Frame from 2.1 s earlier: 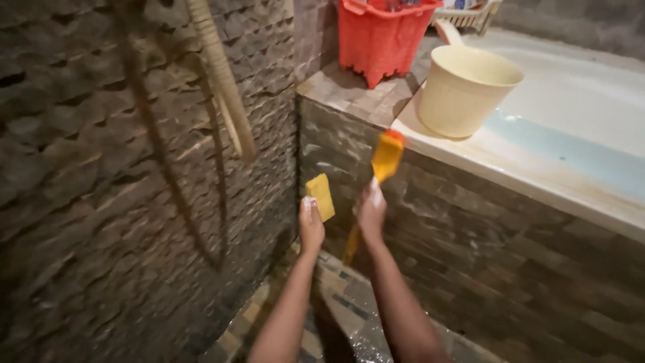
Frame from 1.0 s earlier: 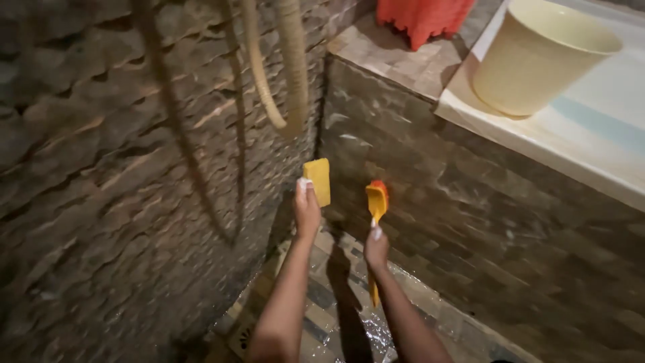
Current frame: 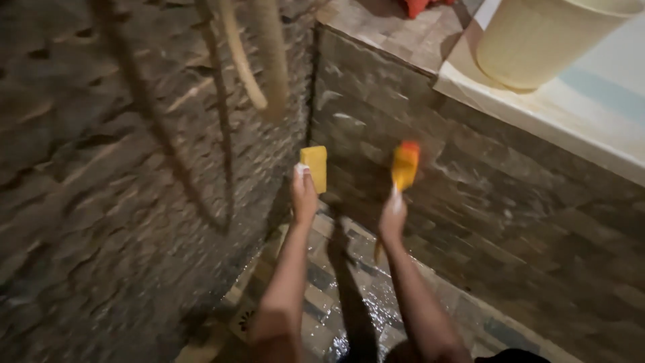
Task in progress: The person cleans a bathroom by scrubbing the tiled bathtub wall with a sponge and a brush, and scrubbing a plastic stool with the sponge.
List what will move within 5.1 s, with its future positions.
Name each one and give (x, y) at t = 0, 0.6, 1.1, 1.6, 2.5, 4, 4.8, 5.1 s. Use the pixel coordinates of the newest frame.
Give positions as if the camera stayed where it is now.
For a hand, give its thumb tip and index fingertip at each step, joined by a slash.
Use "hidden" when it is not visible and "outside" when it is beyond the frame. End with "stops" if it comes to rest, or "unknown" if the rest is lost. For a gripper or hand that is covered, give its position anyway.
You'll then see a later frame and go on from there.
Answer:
yellow sponge: (314, 168) (324, 170) (319, 164) (307, 167) (286, 162) (320, 173) (331, 160) (328, 161)
yellow scrub brush with orange bristles: (398, 189) (391, 196) (374, 192) (348, 175) (333, 171) (471, 204) (455, 170) (403, 170)
left hand: (306, 170)/(307, 163) (317, 171)/(318, 165) (311, 168)/(313, 163) (298, 172)/(300, 166) (282, 175)/(280, 168) (310, 169)/(312, 157) (324, 161)/(316, 155) (329, 160)/(321, 156)
right hand: (394, 193)/(388, 193) (393, 201)/(390, 204) (375, 191)/(375, 192) (345, 164)/(344, 166) (333, 161)/(329, 165) (446, 195)/(430, 204) (438, 172)/(426, 182) (407, 177)/(398, 186)

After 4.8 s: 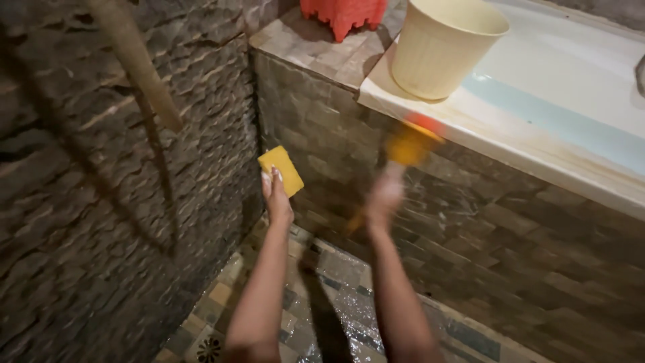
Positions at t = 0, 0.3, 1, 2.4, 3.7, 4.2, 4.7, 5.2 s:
yellow sponge: (282, 170) (279, 171) (500, 187) (360, 171) (291, 217) (284, 207) (382, 201) (345, 228)
yellow scrub brush with orange bristles: (394, 169) (348, 174) (551, 241) (474, 207) (428, 267) (426, 266) (419, 259) (443, 273)
left hand: (274, 172)/(268, 167) (279, 170)/(273, 168) (500, 201)/(522, 190) (375, 185)/(369, 182) (296, 209)/(285, 216) (293, 204)/(287, 209) (329, 205)/(322, 203) (355, 226)/(344, 228)
right hand: (379, 173)/(371, 183) (352, 180)/(346, 189) (559, 248)/(521, 245) (479, 210)/(460, 229) (436, 270)/(432, 266) (431, 269)/(429, 272) (432, 268)/(426, 264) (448, 277)/(452, 288)

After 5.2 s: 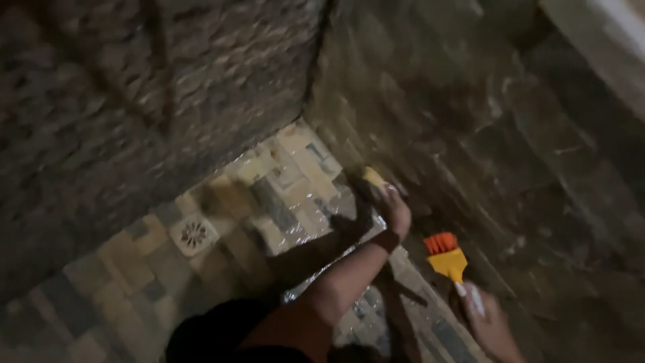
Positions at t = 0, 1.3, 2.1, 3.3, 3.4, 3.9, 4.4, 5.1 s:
yellow sponge: (375, 179) (322, 110) (289, 209) outside stops
yellow scrub brush with orange bristles: (459, 283) (414, 160) (362, 190) (392, 195) (374, 203) (351, 206) (378, 180) (375, 199)
left hand: (387, 183)/(373, 178) (329, 123)/(332, 127) (300, 193)/(296, 188) (443, 103)/(405, 55) (393, 171)/(356, 132) (339, 166)/(338, 163) (318, 153)/(327, 145) (376, 192)/(380, 188)
right hand: (463, 292)/(459, 302) (409, 178)/(405, 179) (361, 186)/(363, 184) (378, 204)/(379, 194) (361, 214)/(369, 192) (340, 261)/(339, 266) (355, 229)/(350, 233) (361, 239)/(358, 241)

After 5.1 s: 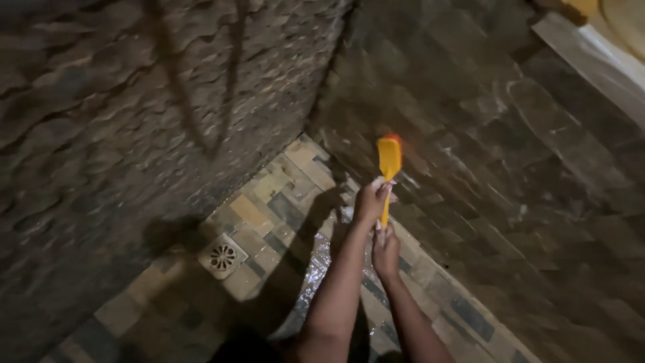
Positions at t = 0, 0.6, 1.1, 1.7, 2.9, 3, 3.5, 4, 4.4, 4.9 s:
yellow scrub brush with orange bristles: (387, 192) (393, 193) (394, 160) (393, 195) (414, 168) (405, 199) (396, 202) (397, 184) (374, 186) (369, 203)
left hand: (388, 184)/(390, 182) (331, 175)/(335, 172) (335, 178)/(339, 173) (333, 167)/(337, 159) (348, 151)/(348, 140) (350, 149)/(351, 138) (340, 137)/(341, 129) (336, 138)/(337, 129) (321, 140)/(322, 132) (302, 166)/(302, 161)
right hand: (380, 227)/(377, 230) (381, 218)/(372, 227) (379, 194)/(370, 201) (378, 207)/(377, 201) (395, 185)/(382, 193) (390, 206)/(378, 211) (386, 208)/(379, 210) (389, 190)/(381, 198) (369, 192)/(369, 200) (361, 206)/(366, 207)

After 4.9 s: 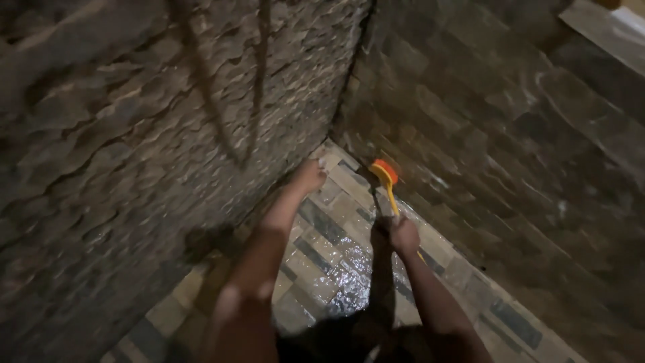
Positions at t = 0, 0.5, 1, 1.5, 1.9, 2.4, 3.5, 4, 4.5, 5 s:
yellow scrub brush with orange bristles: (393, 205) (399, 216) (391, 212) (394, 214) (404, 222) (399, 220) (403, 211) (415, 213) (410, 197) (412, 183)
left hand: (324, 173)/(323, 167) (323, 181)/(321, 176) (327, 185)/(323, 179) (329, 187)/(328, 182) (335, 191)/(332, 184) (340, 191)/(340, 177) (346, 189)/(347, 183) (351, 189)/(350, 182) (351, 188)/(350, 181) (358, 189)/(355, 187)
right hand: (385, 208)/(391, 209) (388, 216)/(397, 225) (383, 219)/(388, 221) (387, 214)/(392, 215) (395, 221)/(402, 224) (392, 220)/(397, 219) (396, 217)/(400, 217) (407, 220)/(406, 222) (406, 208)/(401, 209) (410, 192)/(400, 199)

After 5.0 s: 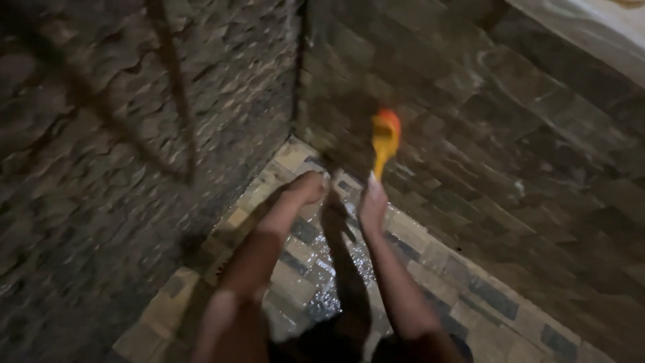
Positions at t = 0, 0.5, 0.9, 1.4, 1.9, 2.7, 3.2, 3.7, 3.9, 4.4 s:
yellow scrub brush with orange bristles: (377, 173) (379, 165) (392, 177) (386, 178) (390, 222) (350, 195) (381, 194) (353, 190) (393, 220) (400, 234)
left hand: (323, 186)/(321, 183) (328, 183)/(329, 180) (338, 184)/(340, 179) (348, 144)/(345, 142) (373, 133)/(365, 132) (350, 172)/(351, 171) (361, 154)/(364, 158) (349, 156)/(354, 156) (375, 178)/(374, 176) (365, 185)/(365, 180)
right hand: (375, 184)/(367, 192) (380, 181)/(376, 190) (393, 188)/(388, 200) (388, 192)/(385, 199) (393, 235)/(386, 244) (381, 248)/(377, 217) (447, 265)/(440, 225) (465, 241)/(457, 207) (465, 232)/(459, 202) (458, 224)/(451, 208)

